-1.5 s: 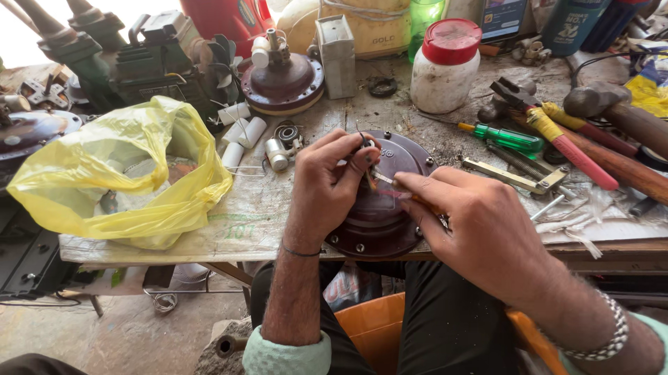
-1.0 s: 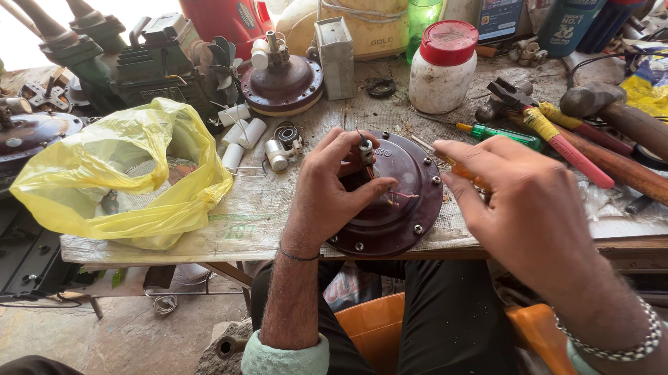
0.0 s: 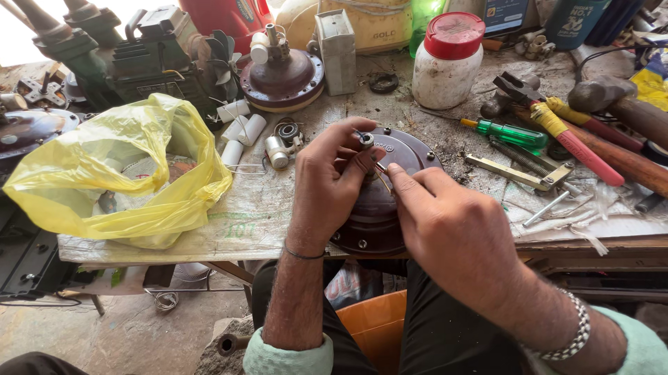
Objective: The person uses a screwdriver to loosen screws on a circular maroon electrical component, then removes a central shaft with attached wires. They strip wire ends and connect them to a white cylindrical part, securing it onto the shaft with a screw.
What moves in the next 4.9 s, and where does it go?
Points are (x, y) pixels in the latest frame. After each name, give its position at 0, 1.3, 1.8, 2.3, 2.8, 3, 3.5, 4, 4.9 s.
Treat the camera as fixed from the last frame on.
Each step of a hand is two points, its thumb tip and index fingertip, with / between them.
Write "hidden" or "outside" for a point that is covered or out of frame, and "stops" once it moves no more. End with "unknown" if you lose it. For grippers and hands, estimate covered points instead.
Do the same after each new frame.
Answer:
orange-handled screwdriver: (388, 175) (385, 178) (389, 180) (393, 180) (393, 171) (419, 186) (393, 175) (398, 171) (387, 172)
left hand: (380, 151)/(373, 131) (384, 143)/(374, 143) (384, 144)/(368, 157) (389, 143)/(365, 159) (384, 138)/(366, 153) (383, 141)/(372, 148) (382, 142)/(365, 154) (382, 139)/(368, 152) (383, 138)/(375, 130)

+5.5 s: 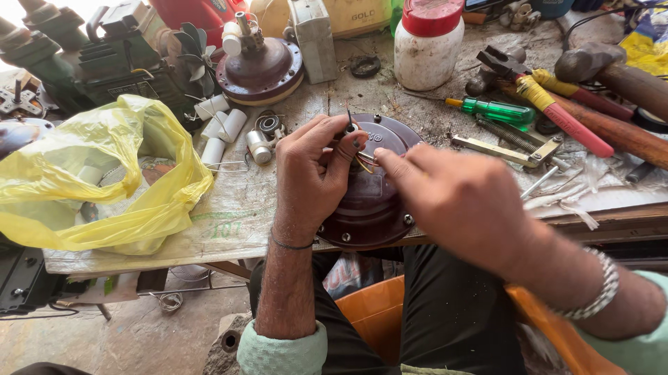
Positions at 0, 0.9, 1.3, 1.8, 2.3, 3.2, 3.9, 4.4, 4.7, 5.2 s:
orange-handled screwdriver: (373, 160) (379, 150) (383, 170) (388, 195) (486, 120) (502, 123) stops
silver cylindrical capacitor: (259, 147) (259, 147) (259, 147) (259, 147) (259, 147) (259, 147) (274, 146) (290, 145) (362, 170) (366, 176)
cream plastic capacitor clip: (272, 144) (272, 144) (272, 144) (272, 144) (272, 144) (272, 144) (286, 156) (299, 167) (396, 196) (400, 186)
left hand: (363, 132)/(354, 118) (361, 140)/(359, 121) (353, 164)/(364, 115) (363, 206)/(362, 113) (363, 155)/(358, 126) (294, 178)/(298, 174) (270, 149)/(269, 134) (303, 181)/(289, 157) (377, 201)/(378, 179) (390, 187)/(374, 159)
right hand: (401, 183)/(385, 155) (396, 161)/(386, 140) (391, 164)/(370, 150) (425, 193)/(394, 188) (456, 125)/(448, 98) (346, 131)/(352, 117) (405, 133)/(403, 105) (399, 187)/(396, 151) (401, 215)/(390, 171) (427, 189)/(402, 174)

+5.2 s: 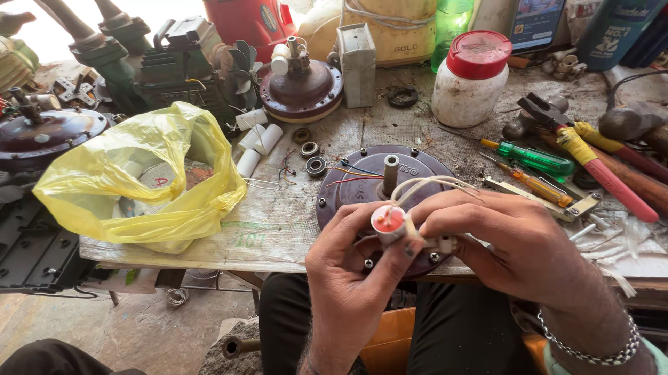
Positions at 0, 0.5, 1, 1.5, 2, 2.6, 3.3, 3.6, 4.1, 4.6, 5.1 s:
silver cylindrical capacitor: (389, 224) (387, 218) (317, 201) (303, 208) (303, 209) (275, 197) (305, 191) stops
cream plastic capacitor clip: (423, 237) (412, 234) (444, 222) (447, 219) (442, 217) (434, 212) (412, 191) (406, 189) (409, 184) (396, 190) (396, 189)
left hand: (413, 239)/(400, 207) (405, 229)/(397, 206) (287, 193)/(323, 161) (283, 195)/(320, 188) (279, 198)/(300, 190) (271, 186)/(258, 185) (408, 158)/(401, 157) (406, 164)/(403, 160) (407, 167)/(403, 161) (395, 210)/(393, 153) (399, 208)/(394, 153)
right hand: (450, 244)/(426, 228) (431, 237)/(426, 232) (466, 233)/(465, 217) (466, 233)/(460, 207) (459, 233)/(458, 204) (442, 223)/(441, 194) (411, 206)/(415, 167) (405, 206)/(414, 173) (406, 201)/(416, 170) (408, 200)/(416, 182) (413, 204)/(417, 187)

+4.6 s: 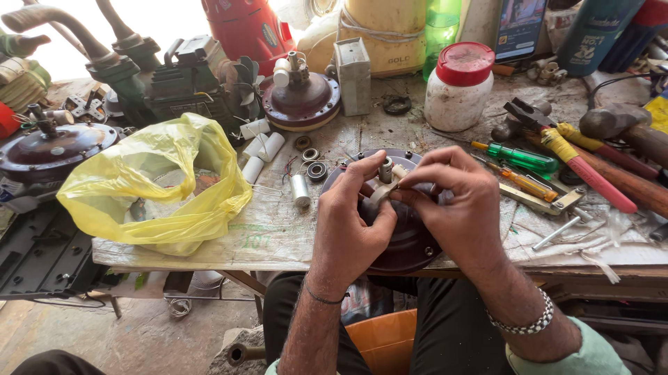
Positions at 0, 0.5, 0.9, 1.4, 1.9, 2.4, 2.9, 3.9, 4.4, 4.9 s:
orange-handled screwdriver: (521, 181) (521, 181) (521, 181) (520, 176) (485, 211) (477, 212) (479, 213) (463, 209) (445, 201) (458, 212)
left hand: (385, 202)/(381, 151) (388, 201)/(381, 151) (398, 193)/(386, 156) stops
right hand: (397, 194)/(403, 177) (401, 197)/(404, 181) (439, 180)/(437, 164) (513, 181)/(515, 165) (446, 219)/(446, 197) (444, 221)/(446, 199) (444, 221)/(447, 199) (438, 218)/(452, 206) (438, 213)/(449, 203) (430, 218)/(446, 197)

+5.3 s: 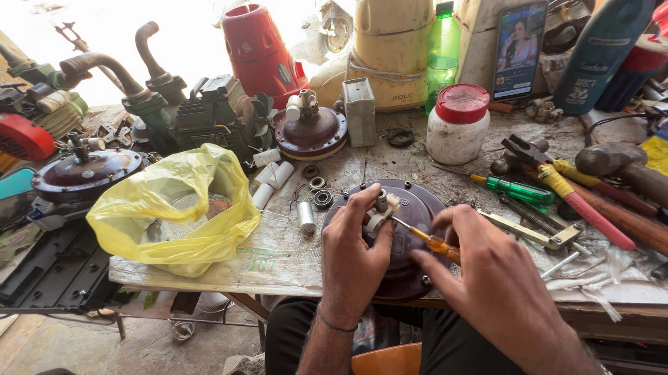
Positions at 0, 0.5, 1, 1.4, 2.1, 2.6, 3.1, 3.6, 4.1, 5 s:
orange-handled screwdriver: (431, 242) (430, 236) (432, 234) (438, 245) (417, 230) (399, 222) (388, 218) (431, 213) (466, 211) (472, 209)
left hand: (390, 220)/(380, 187) (390, 222)/(379, 187) (394, 218)/(380, 189) (394, 224)/(385, 177) (393, 220)/(384, 181) (390, 221)/(382, 181) (380, 219)/(375, 180) (371, 234)/(355, 173) (390, 228)/(353, 177) (280, 205)/(253, 178)
right hand: (418, 248)/(436, 226) (430, 251)/(429, 233) (426, 241)/(425, 226) (424, 250)/(427, 232) (426, 253)/(410, 224) (439, 258)/(402, 224) (412, 250)/(393, 217) (429, 227)/(429, 204) (455, 223)/(457, 197) (464, 223)/(466, 199)

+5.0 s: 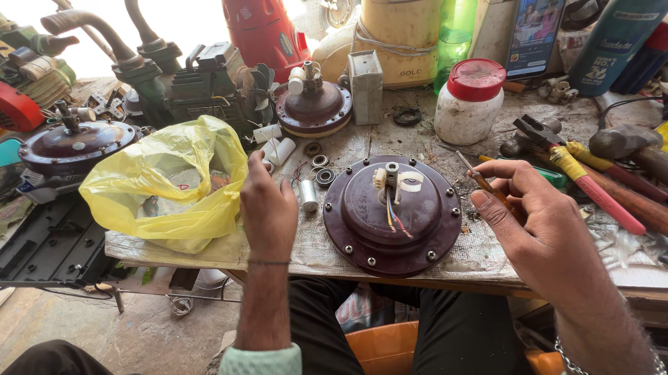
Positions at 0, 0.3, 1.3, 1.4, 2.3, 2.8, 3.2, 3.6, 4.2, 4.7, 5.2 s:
orange-handled screwdriver: (485, 185) (493, 185) (493, 219) (490, 220) (468, 187) (473, 188) (461, 192) (448, 200) (459, 196) (451, 195) (435, 188)
cream plastic capacitor clip: (395, 182) (395, 182) (395, 182) (395, 182) (401, 183) (403, 178) (398, 174) (415, 174) (405, 174) stops
white cylindrical capacitor with leads: (282, 151) (282, 150) (452, 205) (456, 207) (431, 190) (424, 191) (417, 188) (411, 187) (420, 184) (412, 185) (405, 181)
left hand: (285, 180)/(258, 151) (290, 165)/(268, 167) (475, 236)/(476, 208) (483, 242)/(488, 216) (399, 169)/(402, 166) (395, 170)/(400, 166) (392, 167)/(397, 164) (395, 167)/(401, 163) (396, 169)/(400, 164) (396, 171)/(396, 159) (396, 170)/(394, 152)
right hand: (477, 199)/(479, 175) (482, 199)/(485, 174) (459, 242)/(453, 179) (464, 240)/(457, 179) (436, 203)/(450, 177) (424, 209)/(443, 186) (415, 207)/(435, 186) (405, 214)/(431, 192) (420, 198)/(432, 170) (424, 210)/(423, 176) (403, 198)/(413, 168)

